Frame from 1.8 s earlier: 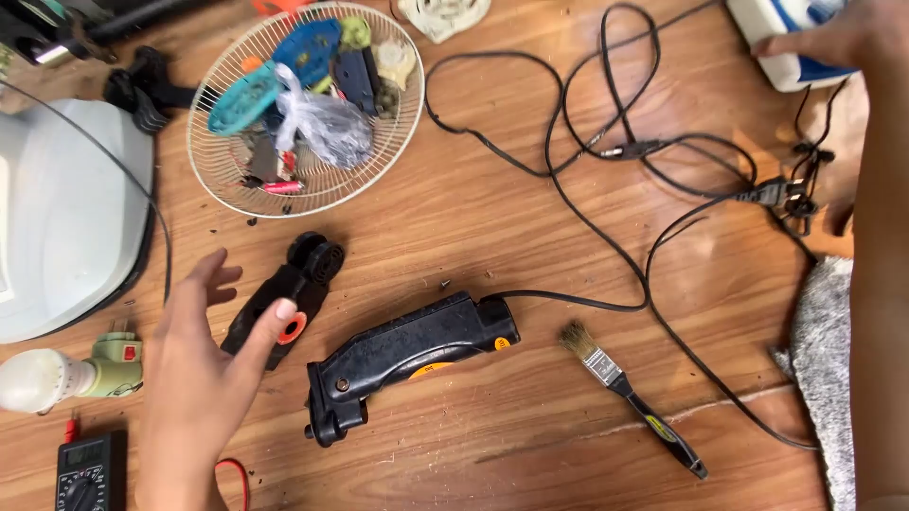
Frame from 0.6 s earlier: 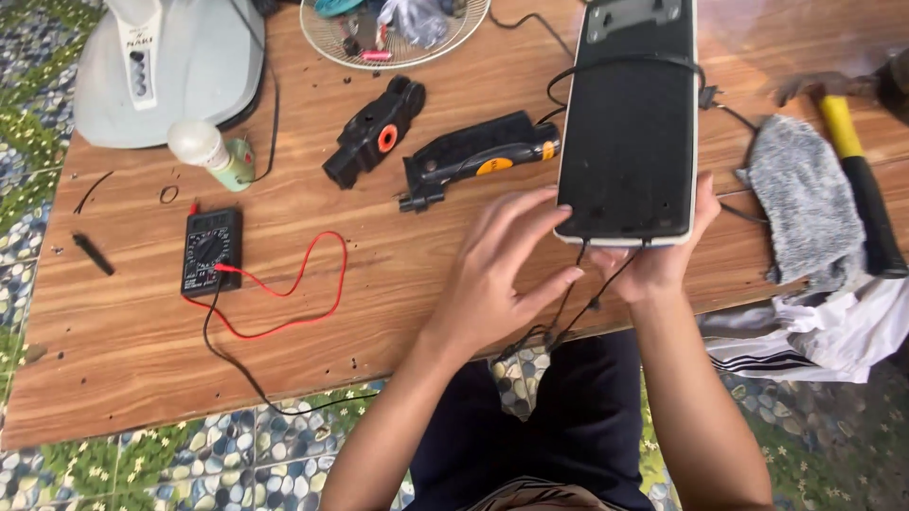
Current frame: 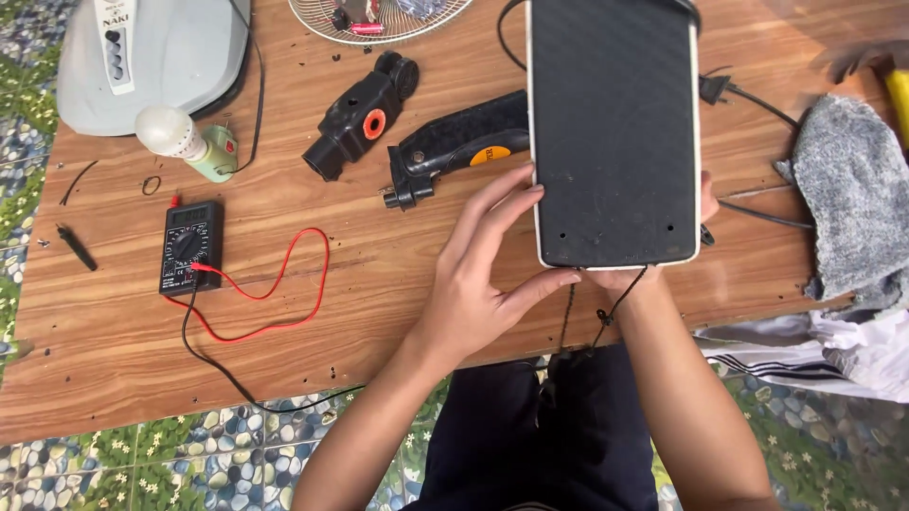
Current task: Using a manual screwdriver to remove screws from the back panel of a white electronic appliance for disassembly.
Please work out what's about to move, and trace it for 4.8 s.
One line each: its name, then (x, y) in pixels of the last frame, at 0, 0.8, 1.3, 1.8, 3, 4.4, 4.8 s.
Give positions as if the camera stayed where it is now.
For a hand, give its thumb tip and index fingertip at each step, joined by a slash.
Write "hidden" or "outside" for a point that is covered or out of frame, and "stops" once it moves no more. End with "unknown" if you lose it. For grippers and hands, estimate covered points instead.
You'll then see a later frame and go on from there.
white appliance with black back panel: (614, 121) (564, 132) (599, 142) (580, 169) (596, 149) stops
clear-handled screwdriver: hidden (649, 174) (656, 221) (658, 230) (784, 130) (772, 102) (691, 102)
black power cord with plug: (714, 89) (714, 89) (714, 89) hidden outside stops
left hand: (578, 277)/(539, 189) (539, 253)/(493, 176) (528, 127)/(501, 59) unknown
right hand: (662, 162)/(610, 156) (635, 206)/(620, 187) (617, 233)/(622, 191) (618, 253)/(617, 202) (790, 156)/(821, 116) (719, 124)/(746, 115) (669, 115)/(684, 84)

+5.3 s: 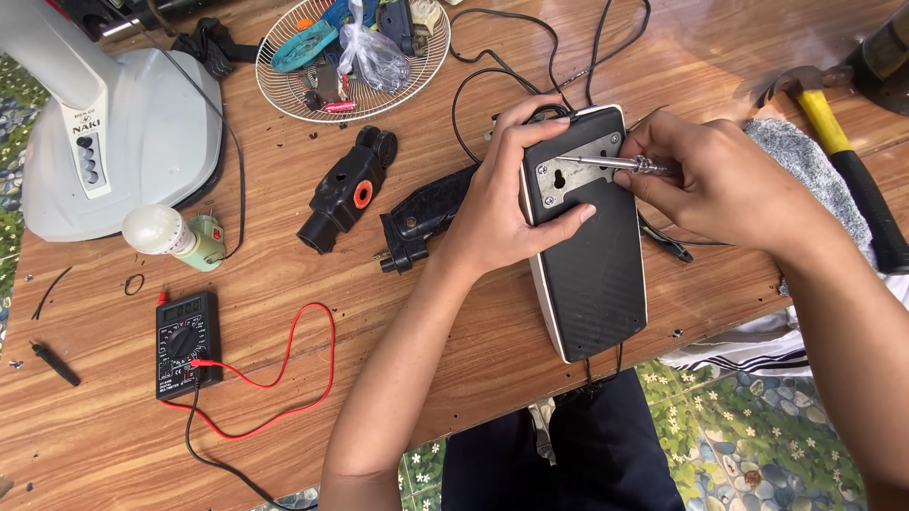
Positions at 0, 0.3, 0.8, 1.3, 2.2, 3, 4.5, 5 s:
white appliance with black back panel: (585, 233) (587, 234) (588, 232) (587, 232) (585, 232) (591, 239) (690, 319) (690, 319)
clear-handled screwdriver: (632, 165) (632, 165) (630, 164) (643, 159) (631, 189) (609, 197) hidden outside
right hand: (629, 181)/(633, 164) (630, 181)/(633, 169) (632, 179)/(633, 166) (633, 180)/(636, 169) (634, 195)/(635, 164) (629, 191)/(648, 163) outside outside

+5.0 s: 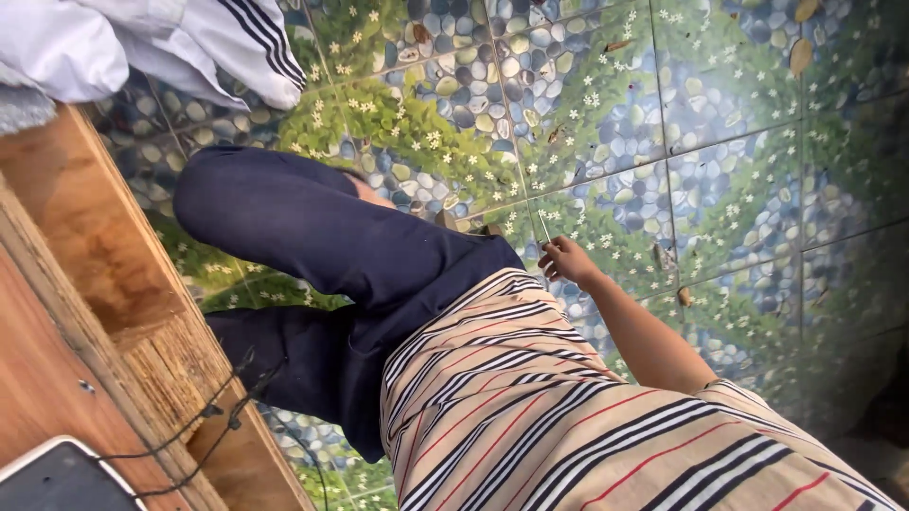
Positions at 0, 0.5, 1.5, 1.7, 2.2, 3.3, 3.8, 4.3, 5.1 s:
white appliance with black back panel: (64, 483) (64, 483) (64, 483) (64, 483) (64, 483) (64, 483) (64, 483) (64, 483) outside
clear-handled screwdriver: (547, 241) hidden hidden hidden hidden hidden hidden outside outside
right hand: (546, 247)/(542, 251) (507, 249)/(505, 259) (536, 256)/(531, 266) (612, 272)/(602, 292) (648, 167)/(652, 169) unknown

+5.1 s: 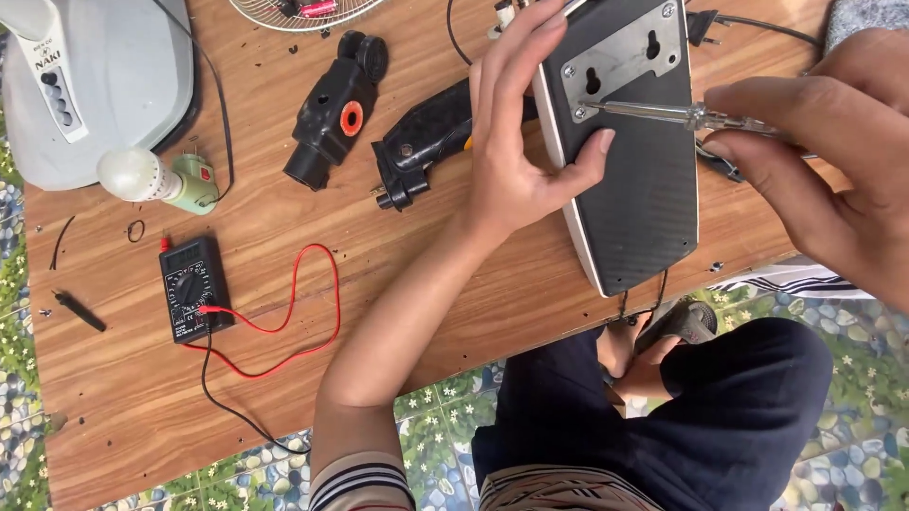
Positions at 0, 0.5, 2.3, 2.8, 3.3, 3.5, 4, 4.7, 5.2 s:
white appliance with black back panel: (628, 142) (626, 151) (632, 148) (635, 137) (634, 139) (635, 138) (639, 140) (649, 141) (648, 140)
clear-handled screwdriver: (696, 118) (677, 133) (642, 138) (695, 140) (658, 121) (663, 115) (666, 106) (686, 100) (683, 94)
left hand: (610, 132)/(561, 32) (613, 132)/(562, 35) (606, 129)/(541, 26) (614, 116)/(548, 22) (621, 113)/(556, 14) (624, 114)/(556, 27) (609, 113)/(611, 93) stops
right hand: (732, 145)/(731, 104) (714, 157)/(716, 115) (717, 120)/(701, 110) (706, 153)/(741, 115) (692, 146)/(703, 103) (685, 126)/(743, 143) (686, 101)/(760, 123) (732, 94)/(751, 108) (721, 93)/(746, 100)

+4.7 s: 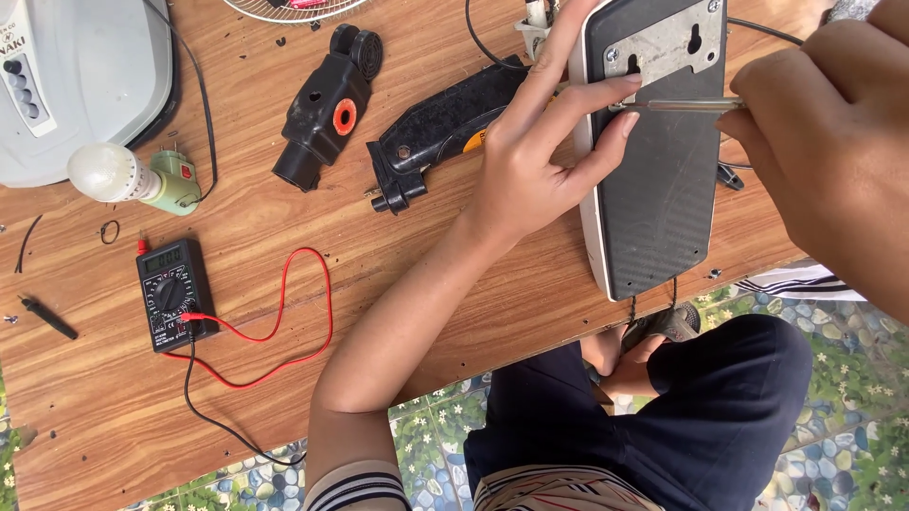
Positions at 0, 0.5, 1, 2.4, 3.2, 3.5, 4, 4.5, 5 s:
white appliance with black back panel: (653, 145) (650, 145) (650, 146) (648, 131) (651, 120) (653, 125) (652, 127) (651, 119) (654, 114)
clear-handled screwdriver: (703, 105) (699, 99) (685, 106) (674, 101) (747, 114) (775, 115) (786, 111) (773, 102) (758, 89)
left hand: (633, 118)/(637, 93) (632, 117)/(634, 94) (632, 115)/(637, 92) (628, 103)/(640, 85) (619, 101)/(628, 78) (619, 109)/(627, 87) (623, 108)/(628, 96) (613, 107)/(618, 86) (612, 97)/(618, 82)
right hand: (750, 101)/(771, 116) (738, 99)/(763, 107) (732, 96)/(750, 131) (781, 69)/(809, 96) (737, 138)/(833, 115) (822, 135)/(866, 74) (835, 128)/outside (801, 119)/(896, 59) (803, 95)/(886, 137)

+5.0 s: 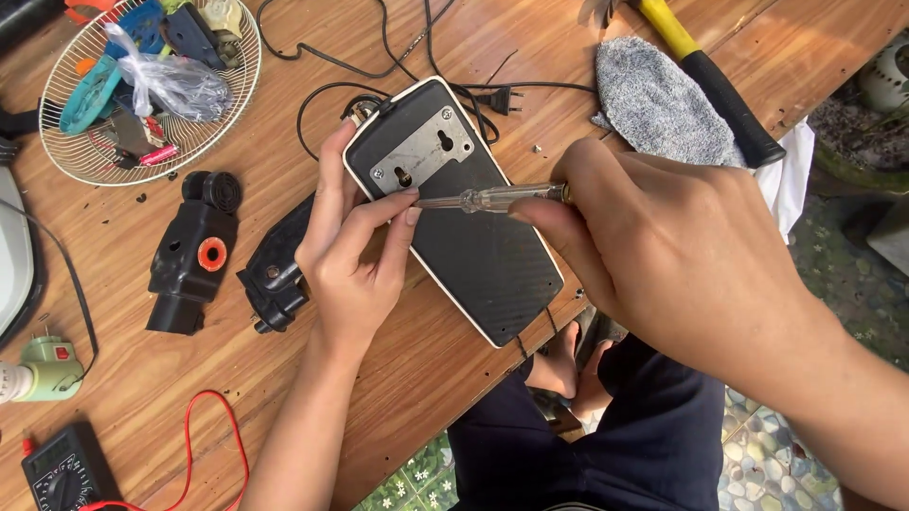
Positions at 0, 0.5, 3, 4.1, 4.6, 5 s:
white appliance with black back panel: (454, 213) (449, 209) (480, 246) (471, 237) (467, 254) (459, 254)
clear-handled screwdriver: (494, 199) (472, 209) (514, 191) (537, 201) hidden hidden
left hand: (415, 209)/(412, 198) (413, 208)/(409, 197) (445, 208)/(431, 197) (447, 221)/(446, 203) stops
right hand: (528, 196)/(595, 216) (502, 227)/(523, 205) (529, 205)/(542, 187) (533, 234)/(563, 212) unknown

